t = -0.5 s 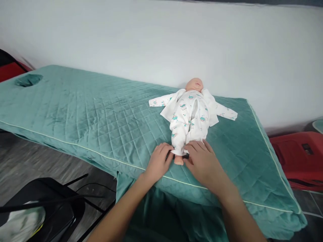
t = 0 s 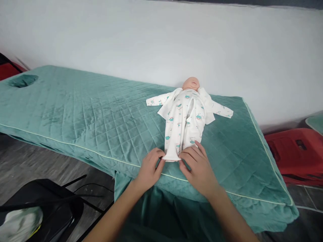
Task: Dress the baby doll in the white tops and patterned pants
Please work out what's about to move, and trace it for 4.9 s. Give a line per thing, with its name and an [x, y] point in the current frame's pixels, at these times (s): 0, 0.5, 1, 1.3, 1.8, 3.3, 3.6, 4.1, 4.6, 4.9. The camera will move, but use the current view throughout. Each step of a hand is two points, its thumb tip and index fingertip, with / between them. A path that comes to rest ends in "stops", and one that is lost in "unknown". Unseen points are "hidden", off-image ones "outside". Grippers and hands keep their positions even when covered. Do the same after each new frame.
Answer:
white patterned baby pants: [184, 124] [186, 122] [187, 125] [185, 127] [187, 127] [192, 123] [190, 124] [187, 126] stops
white patterned button-up baby top: [206, 104] [206, 104] [206, 104] [206, 104] [206, 104] [206, 104] [206, 104] [208, 105] [209, 108] [213, 111]
left hand: [164, 159]/[167, 159] [184, 154]/[188, 152] [182, 159]/[188, 160] [165, 132]/[168, 128] [173, 125]/[176, 121] [183, 122]/[185, 116] [178, 125]/[179, 125] [162, 118]/[168, 115] [161, 113]/[160, 115] [159, 111]/[156, 115]
right hand: [182, 160]/[177, 161] [195, 156]/[194, 153] [202, 166]/[198, 165] [205, 142]/[201, 139] [199, 126]/[197, 123] [199, 131]/[196, 127] [202, 131]/[199, 132] [205, 129]/[204, 131] [211, 117]/[212, 119] [225, 119]/[218, 112]

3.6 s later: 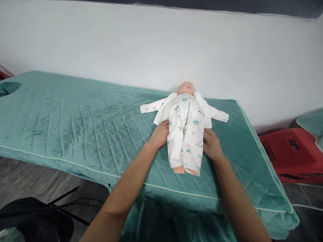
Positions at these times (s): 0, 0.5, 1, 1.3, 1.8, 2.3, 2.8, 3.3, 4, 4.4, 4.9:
white patterned button-up baby top: [204, 110] [203, 112] [205, 114] [209, 118] [208, 118] [195, 115] [185, 113] [185, 115] stops
left hand: [174, 132]/[175, 132] [157, 126]/[163, 122] [156, 120]/[155, 122] [153, 119]/[151, 123] [150, 117]/[150, 116] [158, 113]/[156, 111] [172, 113]/[176, 112] [183, 96]/[186, 94] [186, 95]/[186, 97] stops
right hand: [198, 137]/[196, 138] [202, 135]/[200, 137] [207, 123]/[209, 124] [222, 125]/[214, 118] [221, 120]/[225, 117] [208, 119]/[207, 117] [208, 118]/[208, 116] [188, 98]/[191, 100] [189, 97]/[189, 98] [188, 97]/[188, 97] [184, 99]/[187, 97]

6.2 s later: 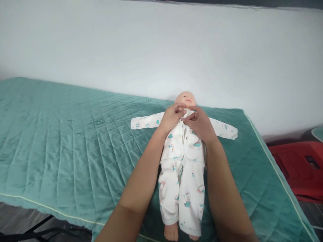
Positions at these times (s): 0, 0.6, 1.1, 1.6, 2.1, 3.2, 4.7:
left hand: [186, 112]/[188, 107] [183, 116]/[185, 117] [185, 129]/[185, 129] [185, 126]/[185, 128] [188, 124]/[186, 125] [187, 129]/[185, 126] [181, 143]/[181, 144]
right hand: [183, 120]/[187, 109] [187, 132]/[190, 124] [189, 132]/[191, 130] [193, 129]/[194, 129] [192, 131]/[190, 127] [185, 136]/[188, 127] [188, 146]/[189, 147]

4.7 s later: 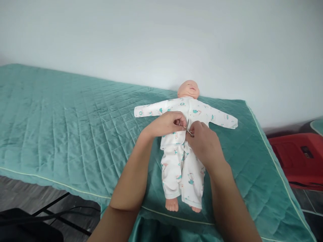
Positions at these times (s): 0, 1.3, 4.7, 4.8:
left hand: [184, 129]/[184, 129] [192, 128]/[190, 127] [185, 114]/[189, 111] [185, 114]/[190, 110]
right hand: [190, 132]/[191, 133] [191, 121]/[191, 128] unknown

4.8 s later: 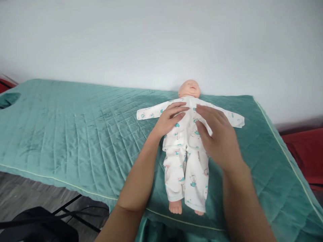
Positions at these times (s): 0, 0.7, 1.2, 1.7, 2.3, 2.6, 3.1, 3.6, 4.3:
left hand: [185, 114]/[190, 110] [185, 114]/[191, 112] [167, 111]/[168, 103] [142, 120]/[143, 109] [138, 119]/[141, 111] [138, 128]/[141, 122] [170, 203]/[173, 198] [162, 207]/[167, 210] [187, 209]/[194, 202]
right hand: [198, 128]/[188, 116] [192, 122]/[189, 114] [207, 114]/[208, 106] [231, 128]/[239, 119] [210, 173]/[210, 156] [188, 203]/[181, 193] [184, 212]/[180, 213] [189, 208]/[184, 207] [203, 210]/[202, 202]

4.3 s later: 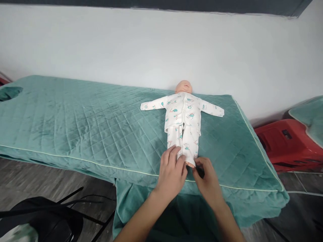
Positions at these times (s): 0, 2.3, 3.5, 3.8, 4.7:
bundle of cream baby clothes: [21, 234] [12, 188] [244, 141] stops
left hand: [183, 165]/[188, 158] [37, 188]/[14, 178] [178, 100]/[180, 96] [183, 94]/[186, 94] [183, 97]/[185, 94]
right hand: [194, 167]/[193, 162] [178, 166]/[180, 139] [201, 114]/[202, 105] [185, 98]/[185, 93] [186, 99]/[186, 94]

